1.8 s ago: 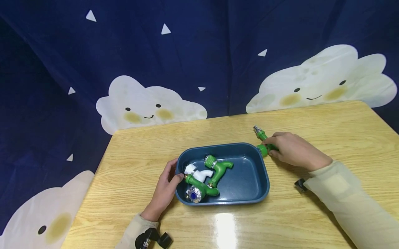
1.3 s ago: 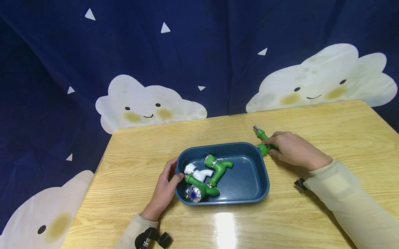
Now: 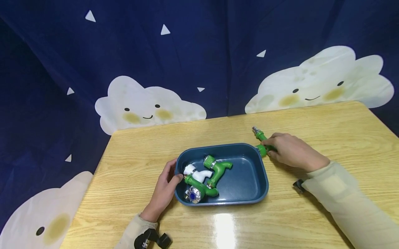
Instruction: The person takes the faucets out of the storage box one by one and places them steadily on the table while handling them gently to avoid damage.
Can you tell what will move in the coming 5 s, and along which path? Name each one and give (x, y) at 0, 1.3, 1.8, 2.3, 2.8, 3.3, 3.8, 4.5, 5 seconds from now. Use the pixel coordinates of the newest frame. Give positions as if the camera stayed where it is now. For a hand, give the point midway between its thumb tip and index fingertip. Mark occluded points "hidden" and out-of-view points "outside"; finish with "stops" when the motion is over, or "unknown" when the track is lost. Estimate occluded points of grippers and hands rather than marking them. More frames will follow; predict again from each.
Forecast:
right hand: (267, 148) (266, 148) (268, 146) (268, 145) (266, 143) (264, 144) (264, 144) (258, 146) (251, 144)

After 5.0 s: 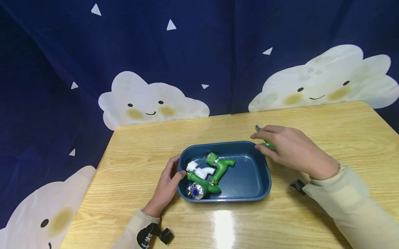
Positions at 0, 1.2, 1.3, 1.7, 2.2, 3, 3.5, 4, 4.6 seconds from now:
right hand: (255, 143) (236, 149) (234, 150) (228, 153) (221, 156) (217, 166) (217, 170) (220, 174) (221, 173)

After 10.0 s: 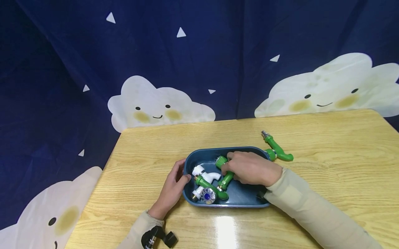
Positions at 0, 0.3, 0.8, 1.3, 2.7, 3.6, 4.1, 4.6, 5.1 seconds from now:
green faucet with chrome tip: (229, 172) (229, 172) (230, 170) (231, 169) (233, 164) (234, 159) (235, 158) (238, 157) (240, 155)
right hand: (232, 176) (232, 176) (234, 175) (235, 172) (237, 167) (239, 164) (240, 163) (241, 162) (245, 160)

